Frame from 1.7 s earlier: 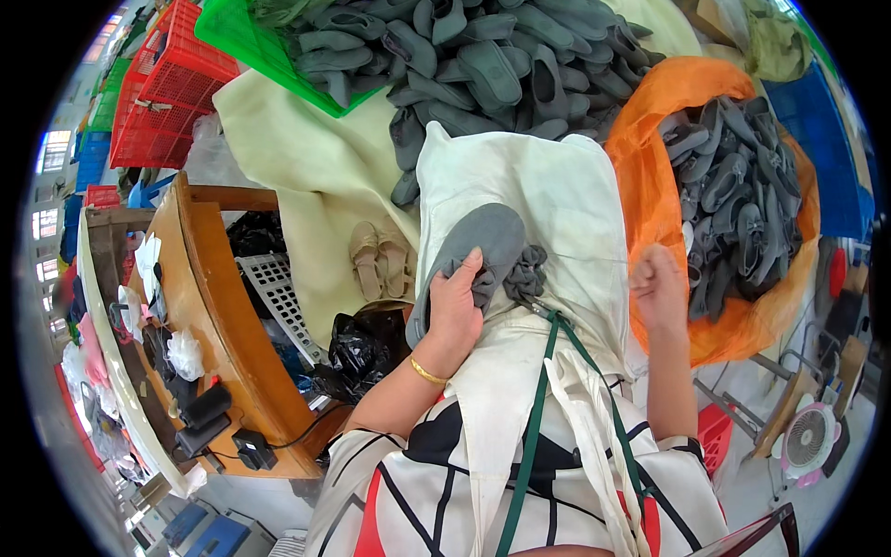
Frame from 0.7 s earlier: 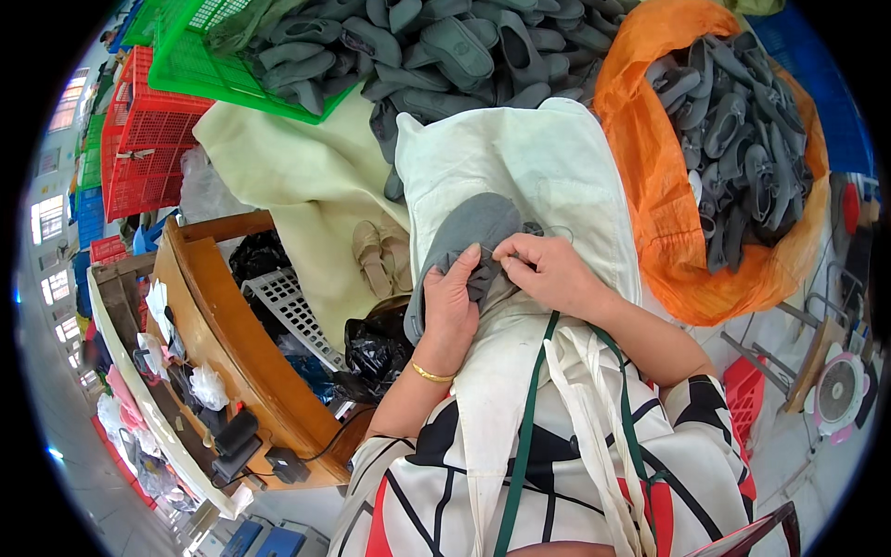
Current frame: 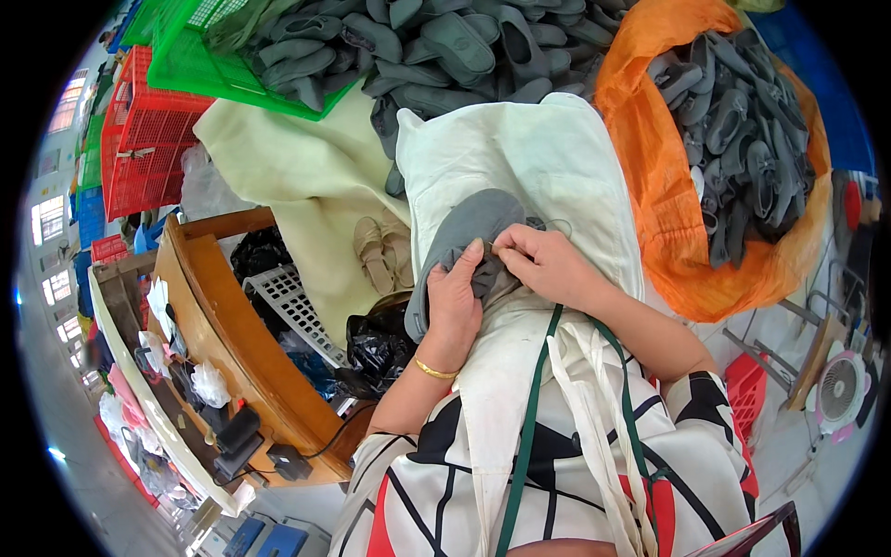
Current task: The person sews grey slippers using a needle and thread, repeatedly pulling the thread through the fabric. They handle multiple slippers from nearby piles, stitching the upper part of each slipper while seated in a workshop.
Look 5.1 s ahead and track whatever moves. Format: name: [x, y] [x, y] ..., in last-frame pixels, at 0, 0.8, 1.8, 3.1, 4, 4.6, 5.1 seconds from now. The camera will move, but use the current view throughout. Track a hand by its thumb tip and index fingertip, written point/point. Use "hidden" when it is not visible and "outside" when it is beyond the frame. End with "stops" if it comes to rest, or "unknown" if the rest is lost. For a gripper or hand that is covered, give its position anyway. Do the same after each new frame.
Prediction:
grey slipper with bow: [462, 246] [455, 249] [516, 200] [512, 208] stops
sewing needle with thread: [491, 248] [478, 236] [629, 203] [519, 251] [518, 250] [527, 258] [531, 257]
left hand: [477, 244]/[474, 235] [480, 248]/[483, 240] [529, 224]/[522, 225] [494, 241]/[509, 239] [497, 241]/[510, 239] [516, 256]/[517, 247] [521, 256]/[521, 252]
right hand: [507, 257]/[504, 254] [494, 245]/[498, 238] [648, 184]/[645, 195] [539, 260]/[529, 256] [537, 259]/[525, 253] [536, 260]/[532, 264] [533, 259]/[536, 263]

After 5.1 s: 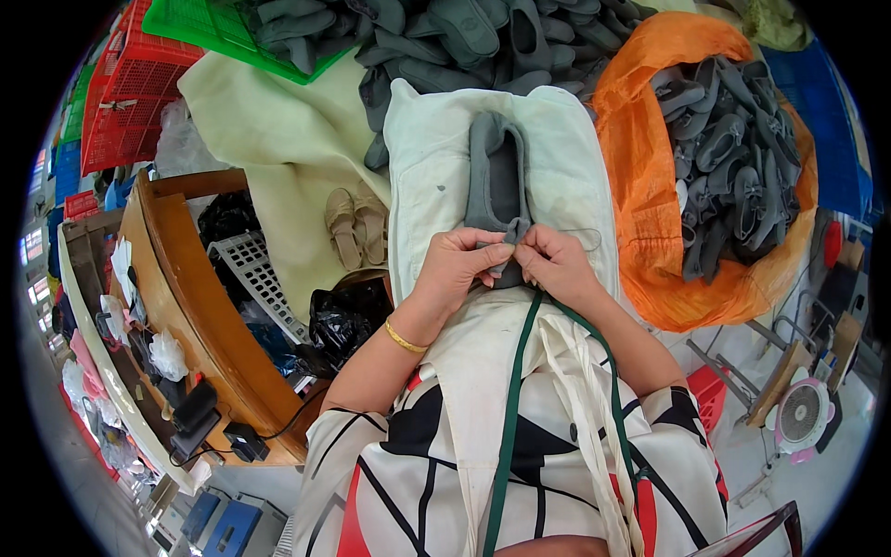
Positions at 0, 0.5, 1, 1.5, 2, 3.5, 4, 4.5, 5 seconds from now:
sewing needle with thread: [514, 248] [518, 250] [522, 253] [527, 257] hidden [507, 255] [502, 254] [500, 253] [493, 233]
left hand: [504, 247]/[504, 242] [514, 252]/[515, 249] [512, 254]/[509, 238] [515, 259]/[516, 247] [510, 254]/[512, 243] [486, 275]/[499, 266] [490, 275]/[493, 266] [490, 274]/[492, 266] [482, 278]/[494, 271]
right hand: [516, 250]/[517, 255] [517, 239]/[515, 224] [520, 252]/[526, 247] [552, 230]/[555, 247] [808, 299]/[785, 310] [526, 261]/[517, 252] [519, 254]/[514, 250] [518, 254]/[511, 250] [503, 251]/[510, 239]

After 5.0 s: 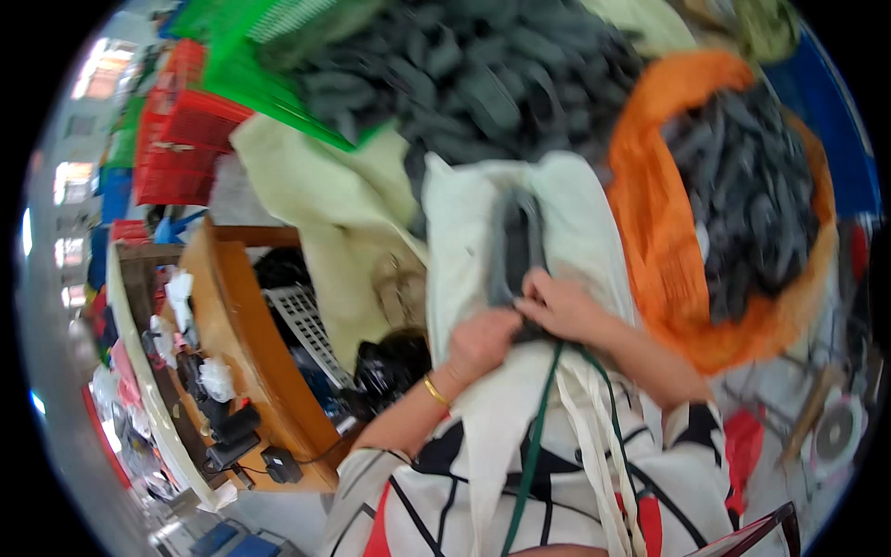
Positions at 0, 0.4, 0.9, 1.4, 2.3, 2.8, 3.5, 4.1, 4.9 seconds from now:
grey slipper with bow: [517, 259] [512, 257] [503, 281] [516, 278] [517, 275] [516, 276] [517, 270] [521, 268] [518, 279]
sewing needle with thread: [515, 288] [509, 274] [501, 256] [670, 181] [516, 317] [514, 320] hidden hidden hidden
left hand: [507, 328]/[516, 321] [509, 329]/[519, 317] [499, 328]/[498, 323] [508, 324]/[505, 313] [503, 327]/[499, 317] [502, 326]/[500, 318] [511, 324]/[505, 314] [514, 321]/[512, 310] [515, 317]/[510, 308]
right hand: [525, 304]/[531, 293] [514, 299]/[513, 289] [504, 258]/[506, 272] [683, 176]/[679, 180] [534, 324]/[531, 320] [533, 331]/[533, 327] [531, 322]/[535, 319] [522, 307]/[525, 304] unknown

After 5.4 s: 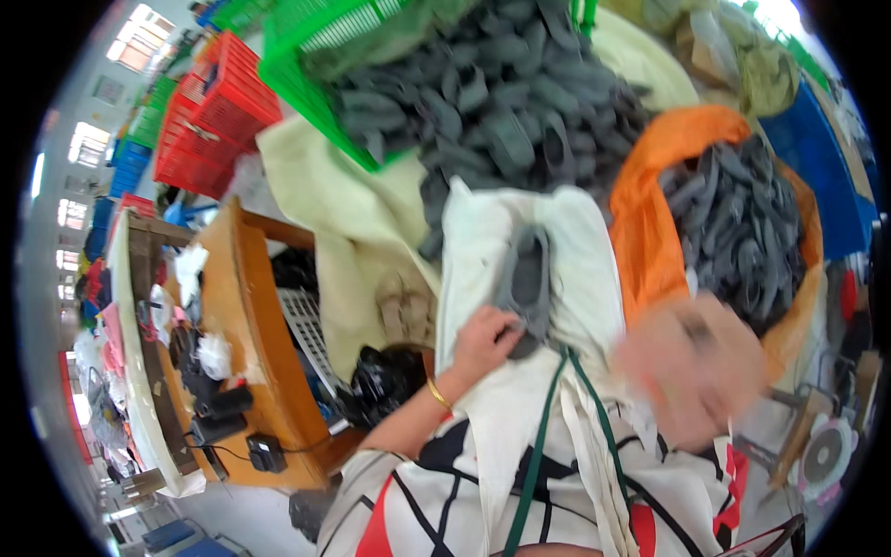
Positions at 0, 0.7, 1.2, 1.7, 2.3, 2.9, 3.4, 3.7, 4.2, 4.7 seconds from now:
grey slipper with bow: [525, 290] [523, 284] [523, 284] [519, 291] [524, 292] [522, 286] [514, 293] [519, 297] [522, 295] [468, 281]
sewing needle with thread: hidden hidden hidden [529, 263] [562, 275] [528, 278] [501, 280] [525, 251] [542, 241] [582, 259]
left hand: [512, 334]/[509, 326] [506, 339]/[516, 327] [506, 343]/[518, 330] [510, 337]/[515, 324] [513, 336]/[514, 323] [515, 334]/[515, 322] [513, 335]/[510, 327] [511, 332]/[511, 324] [511, 348]/[483, 337] [421, 248]/[430, 235]
right hand: [611, 366]/[595, 347] [518, 313]/[523, 312] [517, 316]/[525, 314] [534, 256]/[536, 279] [573, 277]/[568, 270] [537, 316]/[539, 313] [520, 269]/[518, 287] [525, 254]/[530, 270] [549, 242]/[546, 259] [579, 273]/[584, 275]

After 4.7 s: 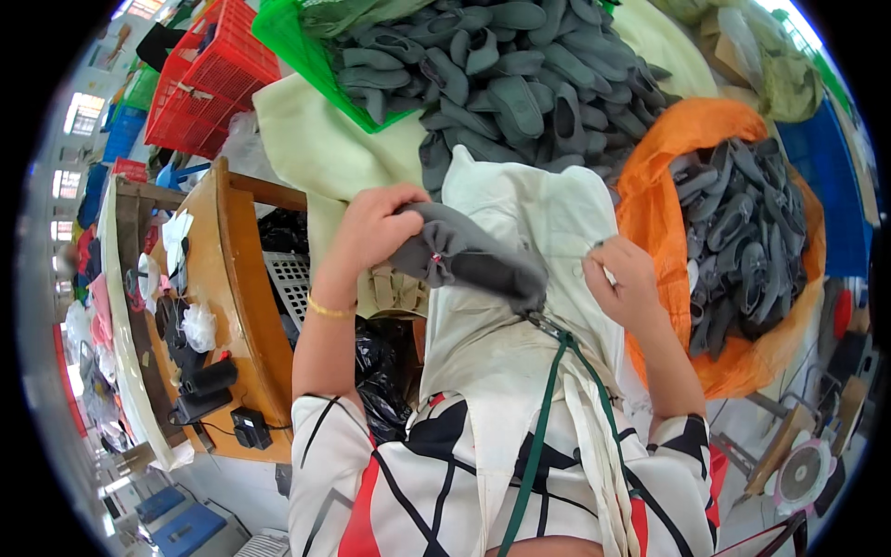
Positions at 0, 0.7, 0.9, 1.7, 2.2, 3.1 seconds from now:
grey slipper with bow: [466, 259] [478, 265] [479, 262] [481, 258] [481, 259] [492, 264]
sewing needle with thread: [592, 246] [503, 212] [469, 222] [486, 221] [489, 218] hidden
left hand: [416, 221]/[427, 206] [454, 224]/[436, 246] [464, 231]/[453, 235] [471, 243]/[467, 232] [469, 244]/[464, 234] [473, 223]/[470, 231]
right hand: [588, 261]/[593, 263] [514, 214]/[520, 214] [481, 219]/[486, 210] [489, 246]/[491, 236] [488, 246]/[487, 234] [531, 218]/[539, 221]

